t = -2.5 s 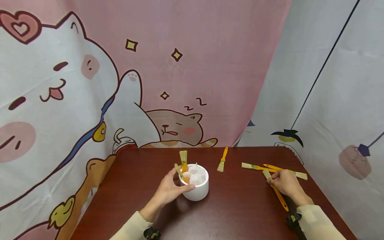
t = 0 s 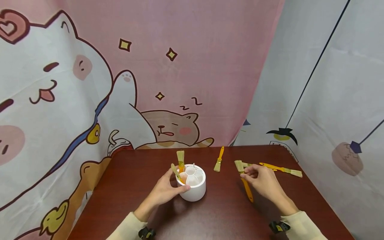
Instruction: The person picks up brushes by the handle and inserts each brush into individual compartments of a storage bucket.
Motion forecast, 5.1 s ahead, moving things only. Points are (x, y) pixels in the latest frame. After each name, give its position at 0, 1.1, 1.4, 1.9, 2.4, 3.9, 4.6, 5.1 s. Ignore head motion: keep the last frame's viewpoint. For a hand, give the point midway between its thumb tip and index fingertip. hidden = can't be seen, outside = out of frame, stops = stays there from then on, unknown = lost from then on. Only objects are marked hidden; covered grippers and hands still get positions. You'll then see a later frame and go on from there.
orange-handled brush: (245, 181) (230, 176) (225, 174) (215, 170) (207, 168) (192, 179) (190, 181) (190, 182)
right hand: (247, 175) (235, 173) (230, 171) (222, 169) (215, 168) (199, 180) (197, 185) (197, 186)

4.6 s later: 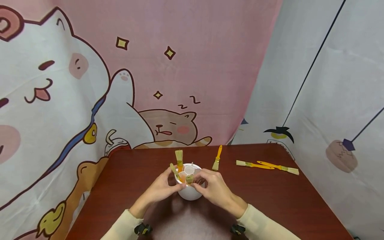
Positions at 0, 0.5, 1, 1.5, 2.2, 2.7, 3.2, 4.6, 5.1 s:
orange-handled brush: (190, 180) (190, 182) (195, 187) (182, 179) stops
right hand: (196, 184) (196, 185) (200, 185) (207, 180) (219, 169) (224, 165) (226, 163) (225, 157) (222, 157)

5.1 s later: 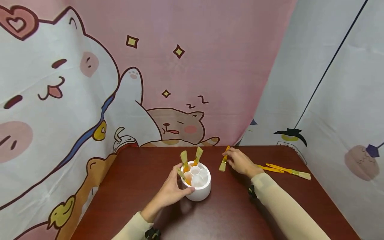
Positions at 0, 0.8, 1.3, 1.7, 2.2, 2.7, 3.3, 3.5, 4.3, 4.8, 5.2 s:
orange-handled brush: (225, 159) (226, 162) (226, 165) (225, 167) (223, 164) (222, 163) (219, 165) (219, 167) (210, 168) (203, 166) (201, 169)
right hand: (230, 158) (230, 162) (230, 165) (228, 168) (227, 165) (226, 165) (223, 168) (222, 170) (215, 172) (207, 171) (203, 171)

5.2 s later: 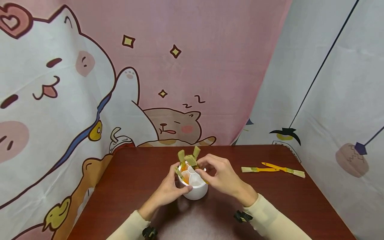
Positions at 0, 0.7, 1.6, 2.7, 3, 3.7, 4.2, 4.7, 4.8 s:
orange-handled brush: (197, 168) (195, 171) (195, 178) (193, 183) (192, 184) (183, 180) stops
right hand: (200, 170) (198, 171) (198, 177) (198, 185) (199, 185) (211, 181) (229, 172) (245, 168) (247, 167)

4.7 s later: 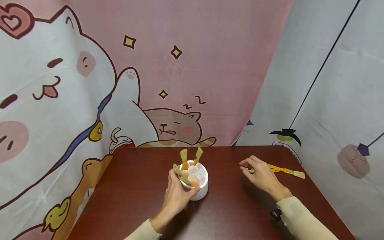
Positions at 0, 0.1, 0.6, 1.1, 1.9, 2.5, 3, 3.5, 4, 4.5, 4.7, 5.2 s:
orange-handled brush: (252, 171) (252, 171) (258, 170) (257, 170) (257, 170) (258, 172) (260, 174) (260, 175) (257, 175) (253, 176) (250, 175) (246, 176)
right hand: (245, 168) (247, 168) (254, 169) (255, 170) (256, 170) (255, 171) (256, 173) (256, 173) (253, 173) (248, 172) (246, 172) (242, 173)

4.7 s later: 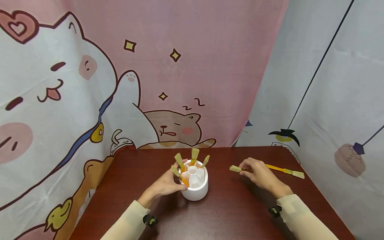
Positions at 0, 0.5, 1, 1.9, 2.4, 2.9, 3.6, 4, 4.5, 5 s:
orange-handled brush: (245, 172) (241, 172) (237, 172) (228, 172) (223, 170) (217, 170) (208, 171) (203, 172) (198, 174) (197, 179)
right hand: (245, 172) (241, 173) (239, 173) (231, 171) (227, 170) (222, 172) (213, 172) (209, 174) (203, 177) (202, 182)

